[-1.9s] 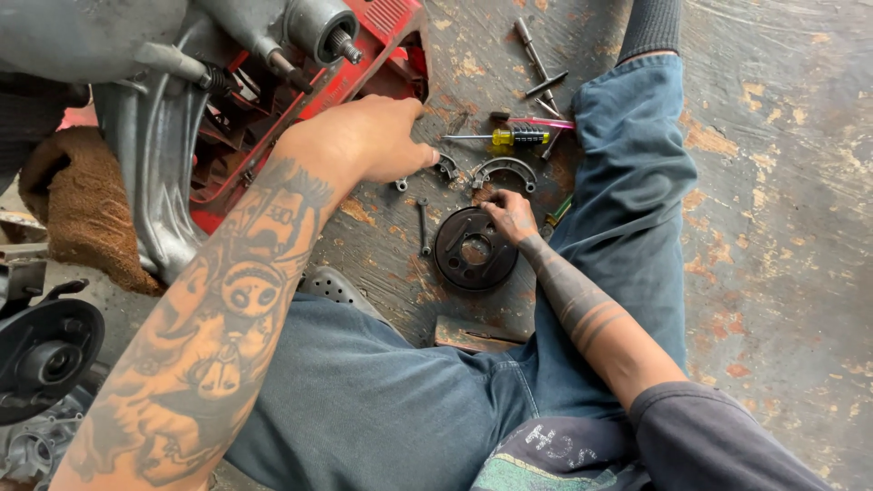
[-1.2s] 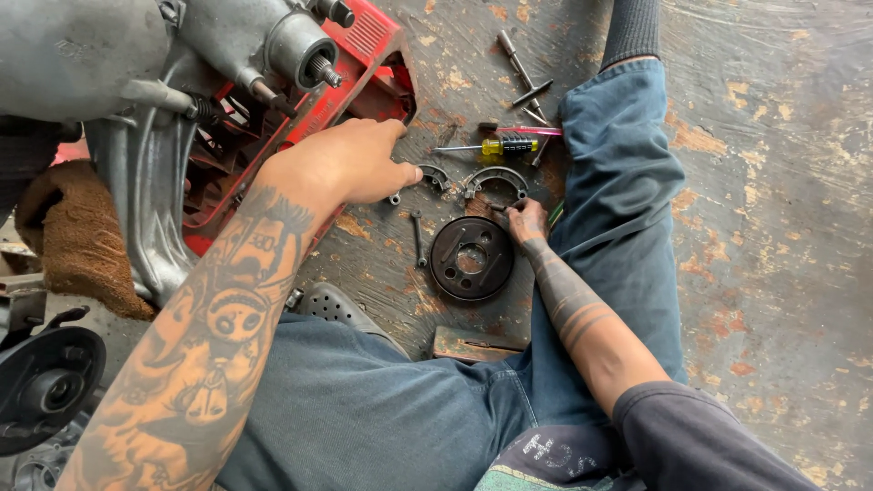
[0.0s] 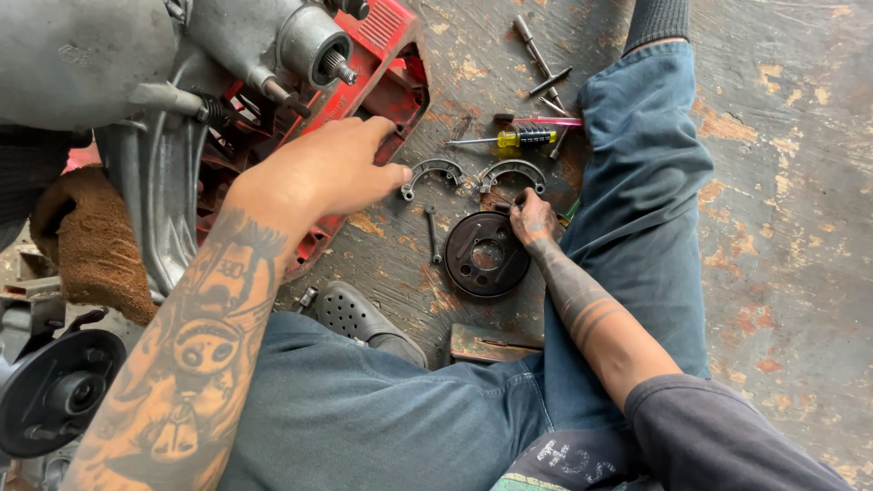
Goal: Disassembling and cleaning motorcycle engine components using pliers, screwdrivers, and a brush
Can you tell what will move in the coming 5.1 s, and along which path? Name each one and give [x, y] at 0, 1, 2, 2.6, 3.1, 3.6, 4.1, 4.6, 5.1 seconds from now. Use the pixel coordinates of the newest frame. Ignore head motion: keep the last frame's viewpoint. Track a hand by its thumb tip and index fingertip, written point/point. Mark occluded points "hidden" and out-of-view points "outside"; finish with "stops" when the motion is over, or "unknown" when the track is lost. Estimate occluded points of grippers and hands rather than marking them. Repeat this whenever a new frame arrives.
left hand: [394, 175]/[383, 134] [411, 169]/[403, 125] [411, 173]/[405, 126] [408, 174]/[401, 127] [409, 177]/[402, 133] [409, 178]/[402, 130] [409, 179]/[402, 131] [407, 186]/[401, 134] [406, 188]/[396, 137]

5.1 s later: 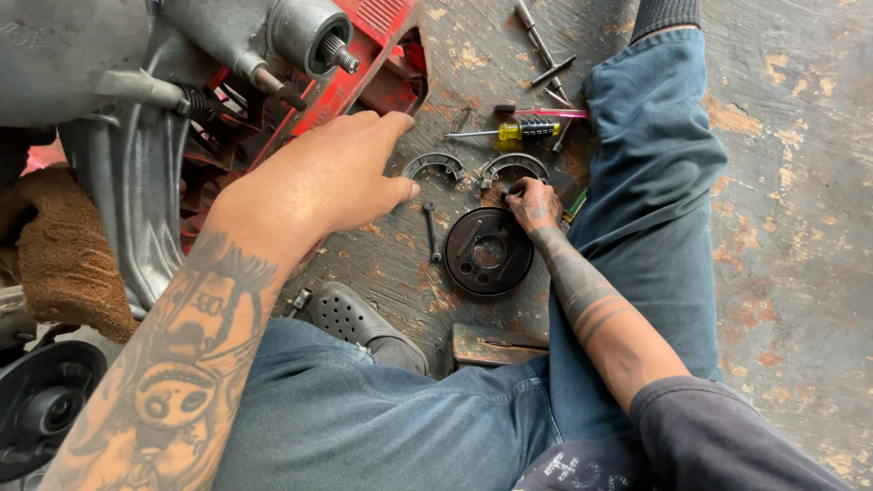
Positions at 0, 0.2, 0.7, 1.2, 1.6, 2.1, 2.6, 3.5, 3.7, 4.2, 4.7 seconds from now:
short dark metal pin: [509, 194] [509, 195] [507, 196] [497, 188] [435, 184] [435, 184] [448, 171] [535, 166] [525, 166] [437, 195] [424, 190]
left hand: [408, 184]/[395, 128] [407, 184]/[394, 128] [409, 194]/[400, 139] [421, 195]/[412, 149] [433, 205]/[420, 181] [424, 199]/[418, 185] [444, 185]/[432, 183] [513, 192]/[502, 165] [493, 180]/[481, 174] [412, 169]/[409, 168] [398, 178]/[399, 166]
right hand: [514, 198]/[513, 192] [514, 200]/[512, 195] [510, 203]/[509, 199] [495, 195]/[501, 185] [431, 199]/[427, 196] [440, 188]/[441, 202] [465, 167]/[455, 193] [549, 188]/[547, 156] [528, 191]/[528, 161] [398, 235]/[407, 207] [426, 211]/[427, 189]

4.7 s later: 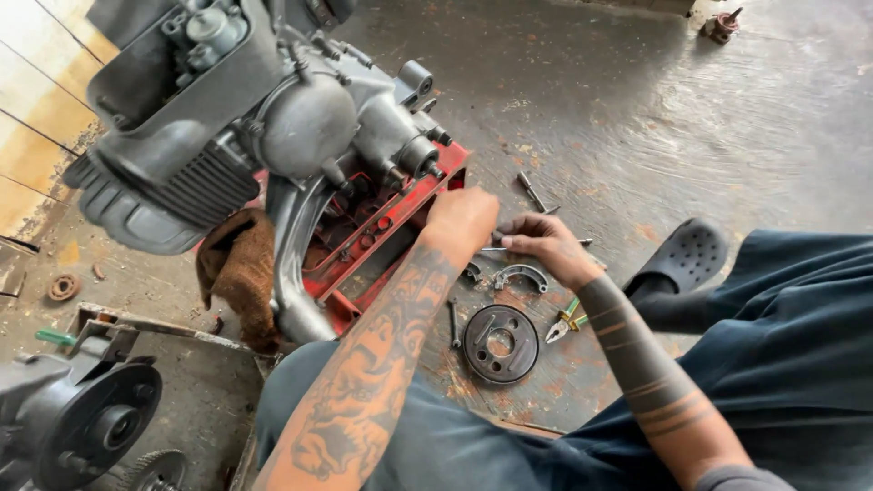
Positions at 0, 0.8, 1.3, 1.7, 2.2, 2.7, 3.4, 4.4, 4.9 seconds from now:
short dark metal pin: [498, 236] [486, 270] [478, 264] [520, 285] [538, 311] [546, 295] [544, 295] [537, 294] [528, 307]
left hand: [479, 230]/[479, 224] [470, 272]/[468, 272] [449, 270]/[443, 262] [399, 209]/[404, 199] [327, 215]/[322, 194] [393, 245]/[392, 233] [392, 223]/[387, 212] [387, 244]/[385, 233] [396, 245]/[388, 232]
right hand: [503, 245]/[502, 233] [498, 266]/[487, 256] [485, 267]/[479, 259] [522, 283]/[521, 275] [540, 298]/[540, 292] [545, 297]/[543, 294] [542, 297]/[540, 295] [540, 294]/[534, 292] [534, 298]/[529, 295]

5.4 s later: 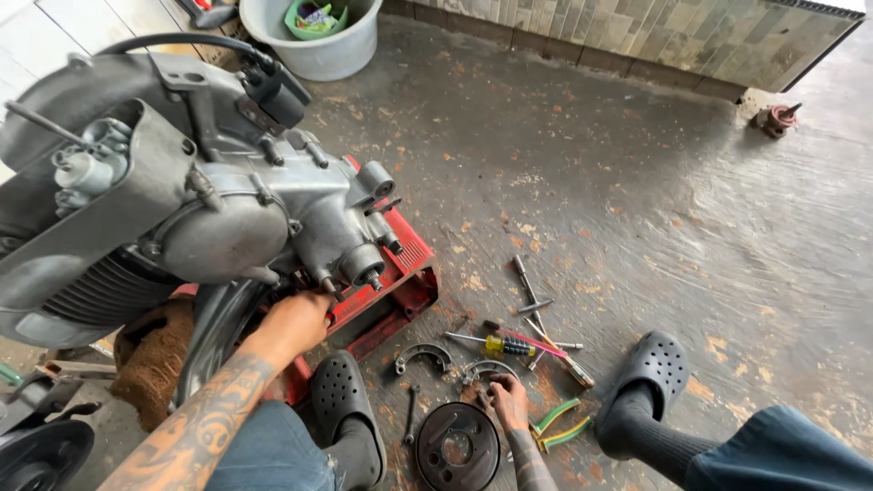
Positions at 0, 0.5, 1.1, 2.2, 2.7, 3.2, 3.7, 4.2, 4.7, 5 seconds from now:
red toothbrush with dark bristles: [527, 341] [527, 341] [527, 341] [527, 341] [527, 341] [527, 341] [527, 341] [527, 341] [509, 332] [521, 343]
thin metal ring clip: hidden hidden hidden hidden [360, 366] [377, 350] [414, 350] [436, 334] [433, 347] [446, 348]
left hand: [322, 318]/[319, 309] [320, 308]/[320, 309] [321, 309]/[322, 305] [360, 384]/[362, 380] [365, 381]/[364, 375] [373, 363]/[375, 350] [410, 365]/[421, 348] [428, 347]/[444, 333] [428, 359]/[445, 345] [440, 365]/[460, 336]
right hand: [495, 384]/[491, 379] [493, 387]/[489, 382] [489, 383]/[484, 378] [513, 381]/[526, 372] [508, 377]/[524, 373] [503, 374]/[512, 364] [542, 377]/[545, 369] [530, 370]/[535, 348] [522, 345]/[520, 341] [529, 345]/[534, 348]

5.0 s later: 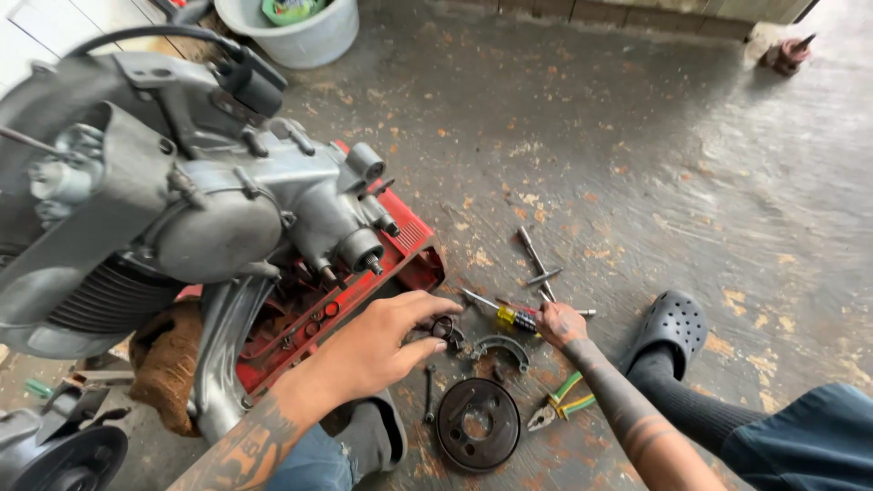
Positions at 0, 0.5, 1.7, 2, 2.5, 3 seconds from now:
red toothbrush with dark bristles: [532, 314] [556, 198] [494, 236] [491, 241] [503, 236] [507, 232]
thin metal ring clip: [442, 327] [403, 265] [444, 235] [441, 239] [453, 234] [455, 232]
left hand: [436, 346]/[455, 313] [414, 292]/[419, 251] [448, 255]/[434, 225] [456, 247]/[440, 217] stops
right hand: [541, 315]/[547, 317] [597, 226]/[602, 213] [523, 260]/[524, 259] [521, 260]/[523, 257] [534, 254]/[533, 253] [535, 254]/[534, 253]

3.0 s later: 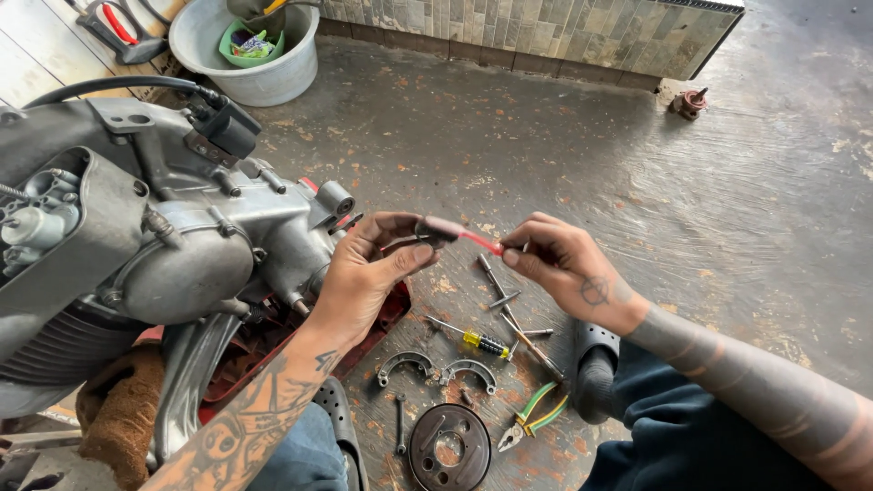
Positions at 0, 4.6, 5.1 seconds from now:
red toothbrush with dark bristles: [476, 239] [503, 236] [507, 221]
thin metal ring clip: [428, 239] [498, 291] [496, 285]
left hand: [425, 248]/[415, 222] [367, 414]/[387, 429] [502, 301]/[499, 267]
right hand: [503, 258]/[501, 258] [507, 283]/[506, 291] [505, 277]/[507, 284]

